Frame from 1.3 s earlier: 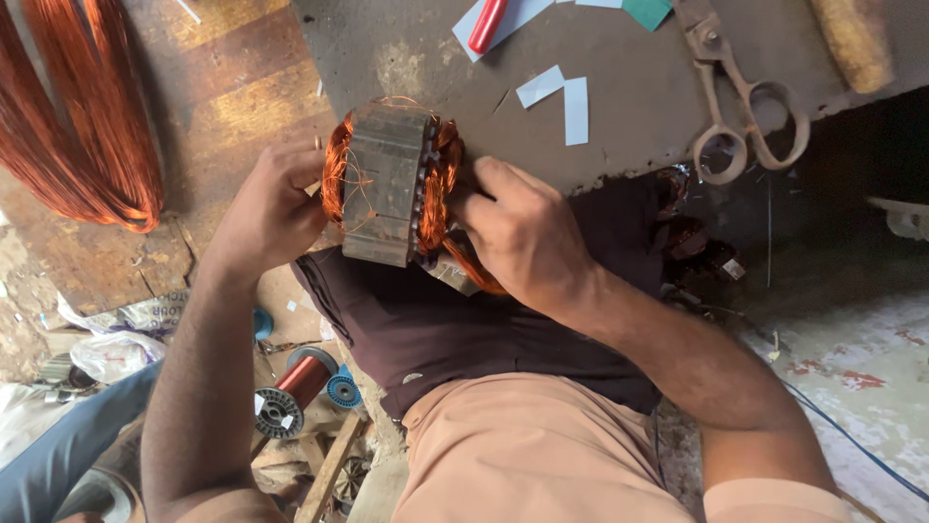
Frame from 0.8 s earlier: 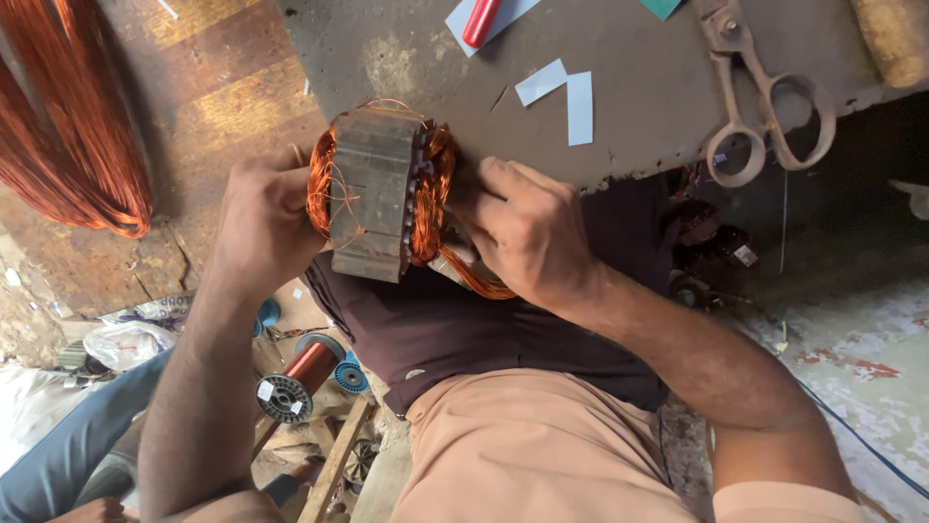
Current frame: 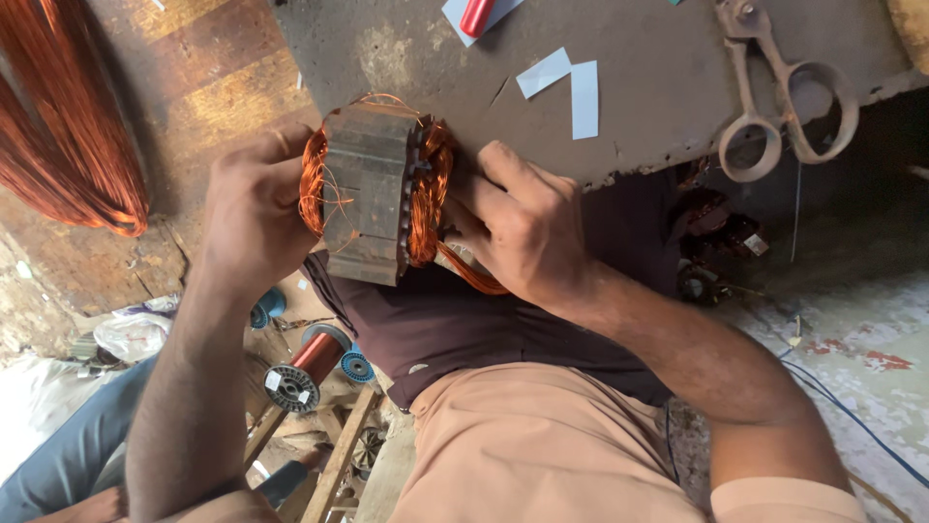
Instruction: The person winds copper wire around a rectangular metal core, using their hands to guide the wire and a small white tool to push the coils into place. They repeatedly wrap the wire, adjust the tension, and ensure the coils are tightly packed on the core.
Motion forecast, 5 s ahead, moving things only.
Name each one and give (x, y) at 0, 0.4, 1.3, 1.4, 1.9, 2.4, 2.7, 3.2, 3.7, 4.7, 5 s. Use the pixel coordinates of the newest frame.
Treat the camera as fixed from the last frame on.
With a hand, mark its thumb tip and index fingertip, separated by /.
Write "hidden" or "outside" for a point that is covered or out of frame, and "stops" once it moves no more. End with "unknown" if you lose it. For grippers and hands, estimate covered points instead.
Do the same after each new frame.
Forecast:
metal stator core with copper windings: (369, 195) (365, 190) (366, 181) (362, 184) (369, 177) (349, 189) (346, 191) (344, 184) (345, 184) (353, 183) (346, 189)
small copper wire loop: (470, 272) (471, 266) (489, 277) (502, 258) (489, 271) (558, 192) (507, 170) (491, 169) (496, 168) (454, 190) (430, 183)
left hand: (348, 188)/(355, 161) (343, 177)/(343, 161) (346, 169)/(360, 115) (343, 175)/(361, 122) (350, 173)/(358, 112) (338, 151)/(327, 100) (340, 138)/(304, 97) (343, 146)/(341, 91) (360, 127)/(343, 86) (352, 130)/(340, 86) (353, 124)/(327, 89)
right hand: (452, 204)/(460, 192) (452, 206)/(451, 193) (488, 204)/(487, 198) (513, 201)/(503, 189) (515, 212)/(489, 197) (407, 151)/(316, 123) (404, 249)/(343, 249) (550, 219)/(530, 185) (618, 212)/(595, 190) (483, 246)/(487, 246) (459, 234)/(443, 222)

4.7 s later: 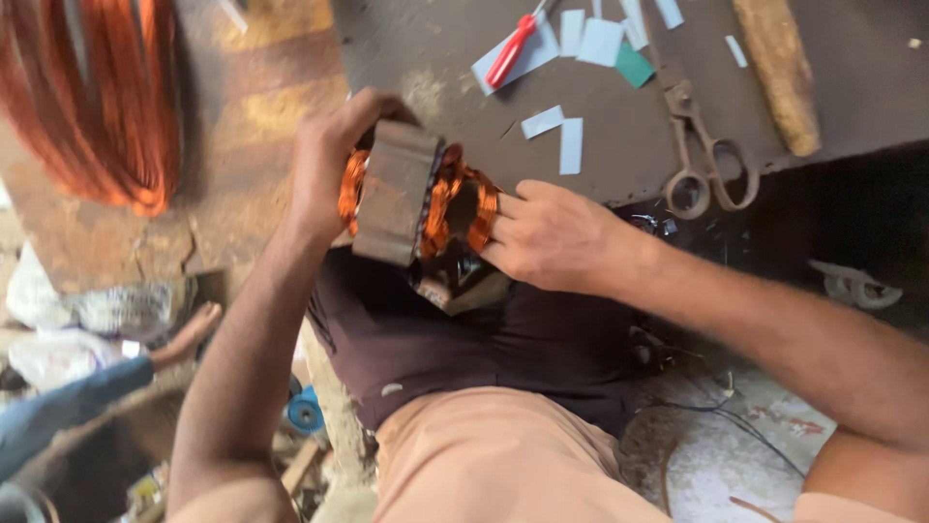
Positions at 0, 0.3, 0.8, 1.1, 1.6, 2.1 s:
small copper wire loop: (480, 208) (468, 195) (470, 186) stops
left hand: (403, 152)/(404, 115) (406, 147)/(394, 116) (394, 163)/(373, 113) (375, 183)/(349, 126) (412, 194)/(416, 136) (413, 198)/(414, 131)
right hand: (500, 257)/(503, 257) (487, 239)/(474, 228) (468, 230)/(458, 216) (485, 229)/(502, 234) (466, 229)/(467, 215) (486, 240)/(502, 242)

